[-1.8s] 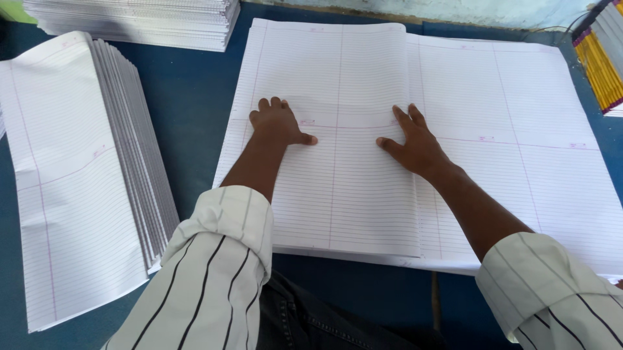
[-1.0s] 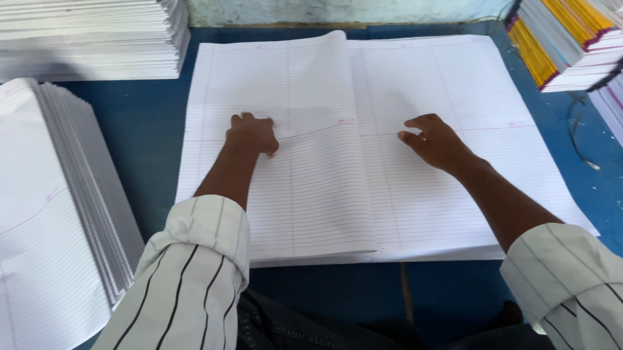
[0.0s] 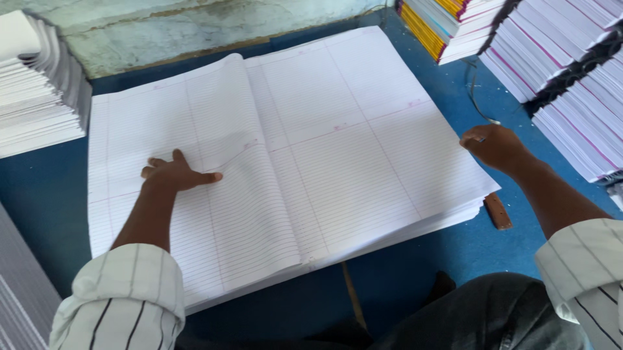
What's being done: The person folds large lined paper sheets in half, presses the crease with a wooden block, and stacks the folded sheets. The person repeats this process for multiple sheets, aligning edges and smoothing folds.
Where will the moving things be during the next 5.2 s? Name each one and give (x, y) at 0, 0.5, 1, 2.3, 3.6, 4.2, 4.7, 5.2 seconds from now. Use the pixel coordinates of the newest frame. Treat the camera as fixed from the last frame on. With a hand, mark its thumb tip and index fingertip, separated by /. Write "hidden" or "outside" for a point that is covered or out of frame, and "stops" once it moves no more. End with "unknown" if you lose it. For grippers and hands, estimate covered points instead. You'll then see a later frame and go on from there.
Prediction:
folded bunch of large lined paper sheets: (183, 175) (184, 175) (183, 175) (188, 173) (194, 172) (194, 173) (195, 176) (196, 178)
brown wooden block: (497, 211) (497, 211) (497, 211) (387, 110) (261, 167) (253, 139) (248, 114) (246, 96)
right hand: (465, 144)/(464, 142) (498, 183)/(494, 176) (487, 186)/(492, 183) (396, 118)/(390, 100) (281, 171)/(269, 160) (273, 144)/(262, 131) (268, 121)/(259, 107) (265, 105)/(259, 91)

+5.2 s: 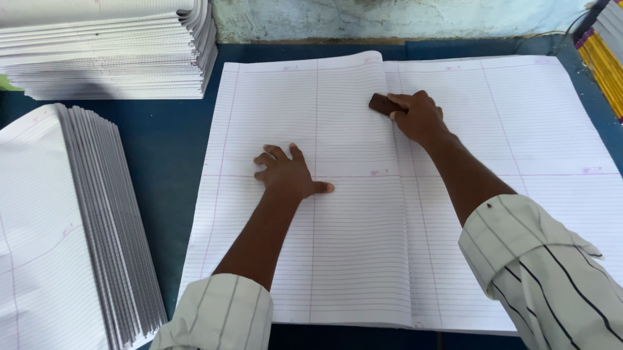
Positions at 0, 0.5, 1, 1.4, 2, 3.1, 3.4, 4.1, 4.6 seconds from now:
brown wooden block: (394, 109) (393, 86) (395, 75) (394, 78) (394, 104) (404, 161) (407, 177) (413, 222) (417, 258)
left hand: (333, 191)/(288, 146) (335, 189)/(288, 145) (333, 191)/(288, 146) (333, 192)/(288, 147) (334, 189)/(290, 145) (331, 183)/(293, 147) (330, 181)/(297, 149) (326, 178)/(297, 151) (325, 178)/(296, 150)
right hand: (393, 115)/(390, 98) (391, 92)/(392, 74) (392, 81)/(397, 64) (393, 84)/(396, 65) (393, 111)/(390, 91) (400, 165)/(389, 146) (402, 178)/(390, 159) (409, 223)/(394, 203) (417, 258)/(394, 238)

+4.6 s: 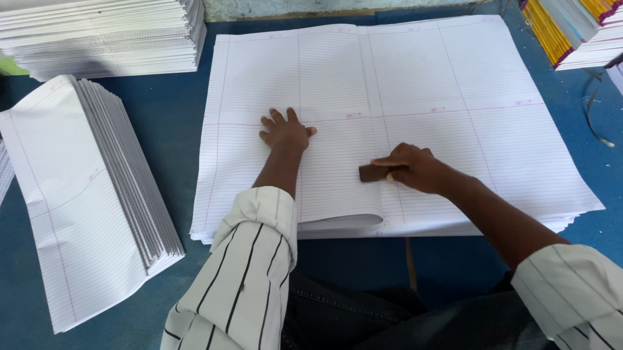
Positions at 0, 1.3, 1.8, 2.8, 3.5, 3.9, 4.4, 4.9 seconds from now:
folded bunch of large lined paper sheets: (287, 123) (286, 124) (285, 123) (287, 122) (286, 121) (287, 122) (328, 120) (366, 122)
brown wooden block: (387, 172) (407, 173) (466, 149) (494, 146) stops
left hand: (314, 129)/(287, 108) (313, 129)/(287, 107) (312, 127)/(287, 107) (313, 125)/(287, 106) (311, 123)/(287, 107) (305, 121)/(280, 111) (252, 131)/(234, 121) (277, 130)/(272, 129)
right hand: (390, 179)/(371, 165) (411, 177)/(394, 164) (469, 147)/(468, 129) (445, 134)/(446, 125) (368, 121)/(384, 114) (364, 120)/(371, 128) (401, 117)/(406, 128) (440, 107)/(449, 112)

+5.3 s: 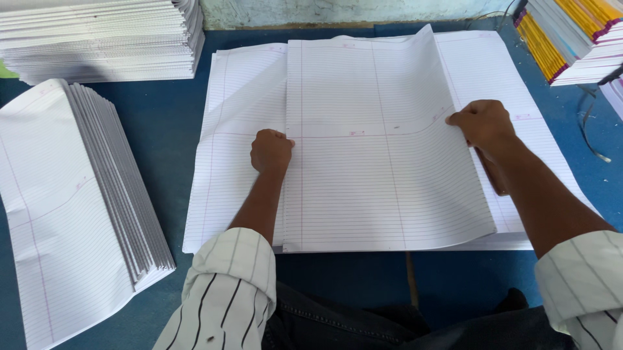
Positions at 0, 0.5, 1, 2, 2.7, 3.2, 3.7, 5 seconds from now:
folded bunch of large lined paper sheets: (380, 138) (361, 139) (344, 138) (336, 136) stops
left hand: (291, 143)/(284, 141) (292, 142)/(283, 138) (288, 148)/(294, 143) (308, 142)/(301, 151) (303, 141)/(293, 147) (302, 147)/(289, 149) (302, 149)/(289, 147) (289, 142)/(288, 146)
right hand: (450, 121)/(457, 125) (384, 116)/(397, 121) (333, 138)/(342, 142) (320, 144)/(327, 144) (358, 131)/(369, 110) (353, 134)/(365, 111) (352, 135)/(364, 112) (347, 138)/(360, 114)

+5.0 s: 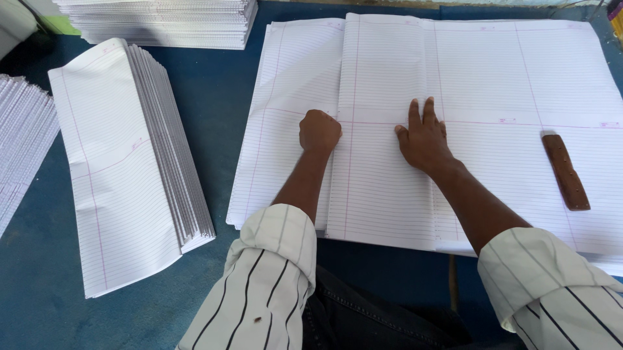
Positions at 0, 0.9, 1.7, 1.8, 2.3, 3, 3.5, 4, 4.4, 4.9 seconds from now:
brown wooden block: (566, 172) (566, 172) (566, 172) (566, 172) (566, 172) (549, 153) (440, 121) (431, 144) (430, 132) (425, 102)
left hand: (334, 124)/(333, 127) (341, 125)/(344, 120) (373, 162)/(362, 135) (374, 158)/(377, 116) (371, 159)/(377, 122) (381, 169)/(378, 115) (383, 169)/(379, 114) (381, 169)/(376, 114) (379, 172)/(373, 114) (379, 174)/(371, 119)
right hand: (398, 126)/(416, 101) (396, 128)/(414, 102) (411, 117)/(421, 100) (424, 116)/(432, 102) (532, 139)/(542, 123) (533, 156)/(551, 157) (434, 126)/(422, 101) (425, 153)/(418, 134) (424, 142)/(418, 125) (422, 115)/(417, 99)

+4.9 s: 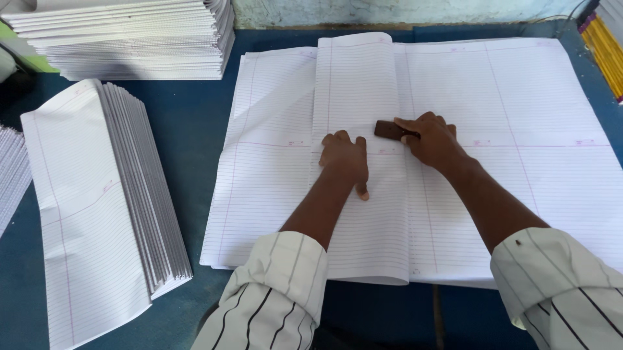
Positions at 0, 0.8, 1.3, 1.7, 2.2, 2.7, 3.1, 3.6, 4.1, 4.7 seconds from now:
brown wooden block: (401, 133) (397, 86) (398, 62) (398, 56) (402, 73) (403, 101) (407, 123) (412, 145) (415, 164) (420, 196)
left hand: (363, 203)/(352, 146) (363, 206)/(354, 140) (364, 208)/(355, 140) (363, 208)/(355, 141) (365, 207)/(356, 139) (363, 204)/(354, 141) (363, 203)/(351, 146) (364, 202)/(356, 158) (352, 213)/(357, 159) (353, 213)/(351, 158)
right hand: (403, 140)/(397, 123) (399, 97)/(398, 81) (398, 76)/(402, 61) (399, 69)/(403, 54) (401, 85)/(403, 69) (400, 110)/(400, 95) (401, 131)/(400, 112) (404, 146)/(403, 127) (407, 163)/(405, 142) (410, 191)/(401, 170)

